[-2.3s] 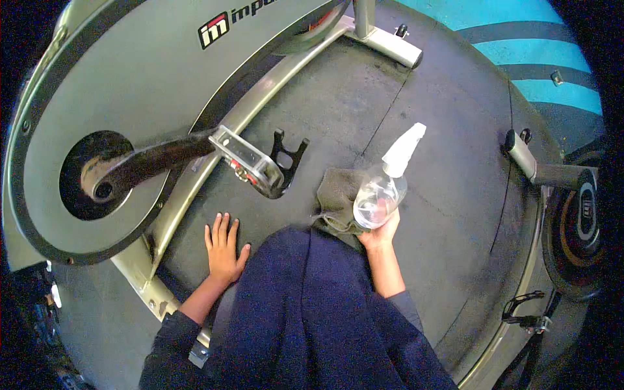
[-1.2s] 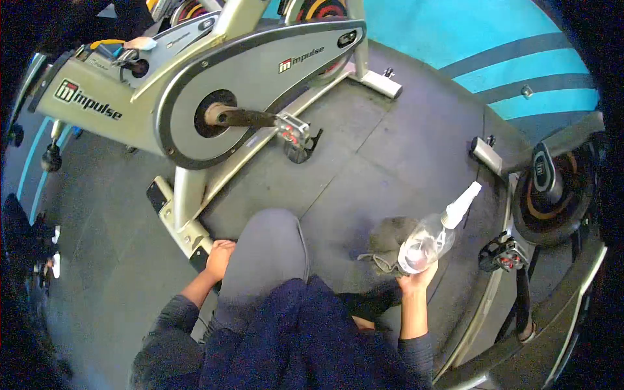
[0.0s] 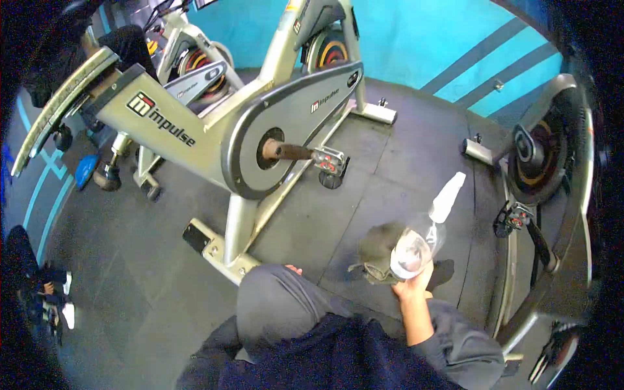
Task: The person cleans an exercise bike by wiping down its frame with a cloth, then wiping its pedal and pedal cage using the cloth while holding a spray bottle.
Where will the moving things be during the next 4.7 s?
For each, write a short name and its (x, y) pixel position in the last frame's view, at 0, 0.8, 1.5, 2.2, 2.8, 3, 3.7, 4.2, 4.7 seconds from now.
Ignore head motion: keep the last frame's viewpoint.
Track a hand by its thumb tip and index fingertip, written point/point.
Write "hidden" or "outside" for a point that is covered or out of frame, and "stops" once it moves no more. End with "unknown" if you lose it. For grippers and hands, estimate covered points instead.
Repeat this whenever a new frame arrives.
clear spray bottle with white nozzle: (425, 232) (375, 232) (288, 214) (272, 197) (258, 193) (264, 194) (256, 205) (271, 210) (266, 216)
grey-green cloth: (378, 252) (314, 241) (324, 245) (360, 222) (351, 211) (341, 174) (252, 100) (250, 102) (250, 105)
left hand: (301, 270)/(298, 264) (303, 283)/(302, 195) (307, 208)/(310, 186) (279, 192)/(270, 181) (266, 189)/(257, 178) (273, 193)/(265, 181) (268, 213)/(267, 195) (284, 214)/(290, 200) (275, 226)/(289, 211)
right hand: (425, 245)/(413, 237) (383, 246)/(361, 230) (321, 228)/(331, 214) (373, 215)/(379, 207) (366, 203)/(372, 194) (355, 168)/(363, 154) (239, 125)/(244, 105) (247, 117)/(247, 105) (246, 117)/(247, 98)

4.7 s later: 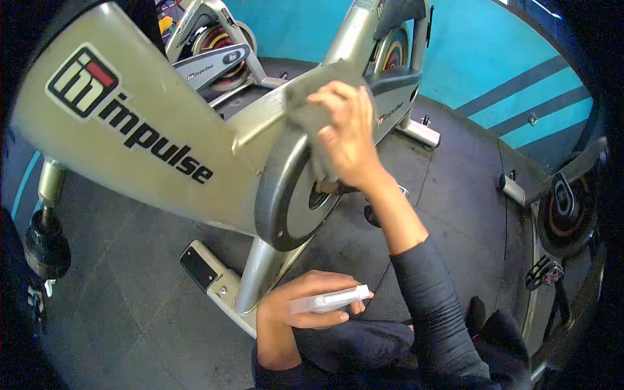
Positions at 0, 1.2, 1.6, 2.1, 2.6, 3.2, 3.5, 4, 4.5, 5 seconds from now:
clear spray bottle with white nozzle: (330, 302) (312, 320) (315, 316) (318, 314) stops
grey-green cloth: (322, 112) (293, 164) (286, 195) (296, 139) (281, 203) (327, 103) (287, 137) (278, 185) (338, 102) (287, 154)
left hand: (346, 320)/(367, 297) (324, 344)/(346, 322) (328, 337)/(349, 313) (332, 338)/(352, 316) (334, 340)/(350, 317) (333, 337)/(354, 314) (334, 336)/(355, 315) (338, 336)/(354, 314) stops
right hand: (314, 132)/(314, 97) (259, 218)/(259, 190) (266, 244)/(257, 226) (287, 147)/(296, 116) (268, 248)/(265, 243) (320, 89)/(326, 76) (280, 156)/(289, 123) (262, 245)/(260, 231) (333, 86)/(337, 77) (262, 220)/(260, 194)

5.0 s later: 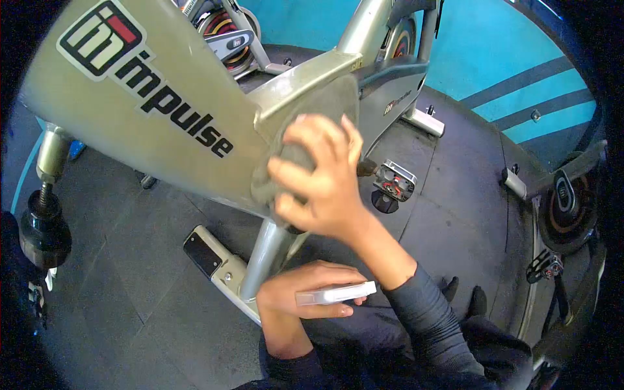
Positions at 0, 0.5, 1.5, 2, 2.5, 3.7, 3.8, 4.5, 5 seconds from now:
clear spray bottle with white nozzle: (336, 295) (333, 295) (340, 303) (339, 300) (341, 301) (347, 302) stops
grey-green cloth: (307, 132) (283, 162) (228, 136) (205, 95) (441, 85) (302, 136) (308, 120) (290, 116) (297, 113)
left hand: (352, 316)/(366, 294) (349, 314)/(363, 292) (347, 321)/(370, 293) (344, 318)/(363, 293) (351, 320)/(374, 296) stops
right hand: (279, 199)/(278, 172) (288, 207)/(276, 179) (206, 213)/(166, 148) (180, 105)/(221, 26) (448, 84)/(450, 34) (293, 145)/(294, 122) (303, 119)/(304, 102) (302, 110)/(291, 96) (301, 108)/(300, 84)

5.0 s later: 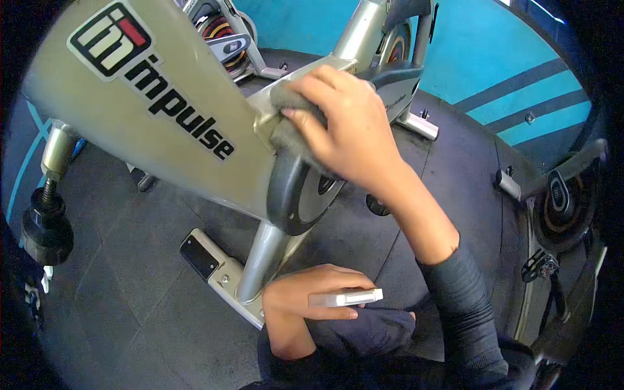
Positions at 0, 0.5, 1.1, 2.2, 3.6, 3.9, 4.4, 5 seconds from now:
clear spray bottle with white nozzle: (345, 299) (346, 300) (349, 297) (340, 298) (335, 294) (329, 307) (380, 375) (411, 269)
grey-green cloth: (295, 117) (310, 129) (318, 129) (430, 71) (382, 220) (471, 300) (363, 345) (378, 331)
left hand: (356, 318)/(373, 292) (355, 319)/(375, 294) (359, 315)/(377, 292) (350, 316)/(371, 293) (352, 305)/(372, 283) (325, 305)/(337, 267) (406, 371)/(381, 294) (255, 348)/(250, 336)
right hand: (299, 113)/(299, 90) (302, 105)/(305, 88) (314, 100)/(312, 79) (443, 49)/(423, 37) (408, 186)/(401, 171) (487, 280)/(493, 276) (411, 306)/(382, 287) (371, 313)/(381, 285)

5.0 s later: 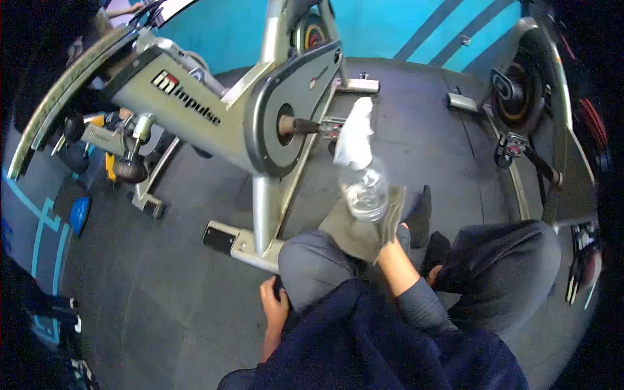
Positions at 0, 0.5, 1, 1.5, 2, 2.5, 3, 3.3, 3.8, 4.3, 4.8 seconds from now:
clear spray bottle with white nozzle: (361, 168) (388, 151) (354, 124) (377, 70) (363, 92) (347, 109) (356, 120) (382, 110) (396, 150) (354, 157) (317, 164)
grey-green cloth: (361, 226) (374, 201) (339, 161) (369, 120) (347, 136) (343, 154) (342, 173) (368, 166) (392, 197) (373, 221) (361, 129)
left hand: (280, 290)/(273, 279) (271, 308)/(256, 309) unknown
right hand: (346, 210)/(346, 189) (366, 176)/(364, 167) (334, 145)/(334, 136) (350, 101)/(359, 88) (326, 122)/(338, 106) (331, 133)/(340, 119) (331, 151)/(337, 138) (356, 146)/(361, 134) (377, 173)/(375, 164) (381, 188)/(370, 184) (332, 127)/(338, 112)

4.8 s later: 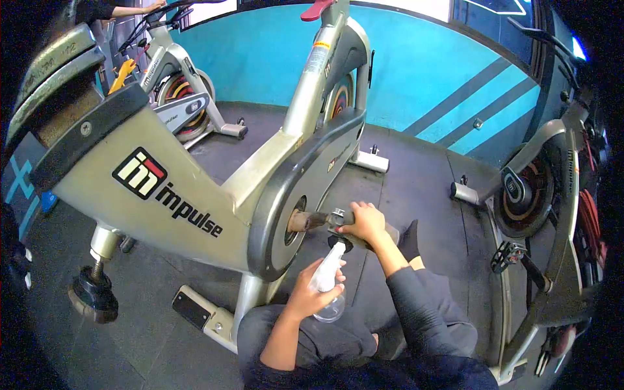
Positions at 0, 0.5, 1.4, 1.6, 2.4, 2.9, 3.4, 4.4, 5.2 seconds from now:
clear spray bottle with white nozzle: (329, 286) (326, 277) (320, 269) (323, 270) (323, 268) (310, 269) (304, 270) (276, 302) (227, 335)
grey-green cloth: (375, 234) (375, 246) (346, 252) (347, 248) (354, 238) (352, 249) (344, 261) (333, 304) (321, 334)
metal bike pedal with black toe cage: (341, 220) (345, 220) (345, 226) (345, 224) (340, 223) (337, 230) (334, 240) (326, 274) (312, 301)
left hand: (342, 286)/(342, 265) (337, 276)/(333, 261) (327, 270)/(323, 244) (330, 271)/(327, 245) (333, 269)/(330, 246) (319, 268)/(317, 247) (312, 270)/(309, 249) (290, 298)/(284, 279) (248, 327)/(222, 297)
right hand: (344, 224)/(354, 208) (341, 240)/(344, 230) (330, 238)/(341, 223) (333, 234)/(344, 222) (336, 228)/(346, 228) (332, 237)/(344, 232) (328, 250)/(340, 243) (314, 288)/(326, 281) (300, 330)/(309, 302)

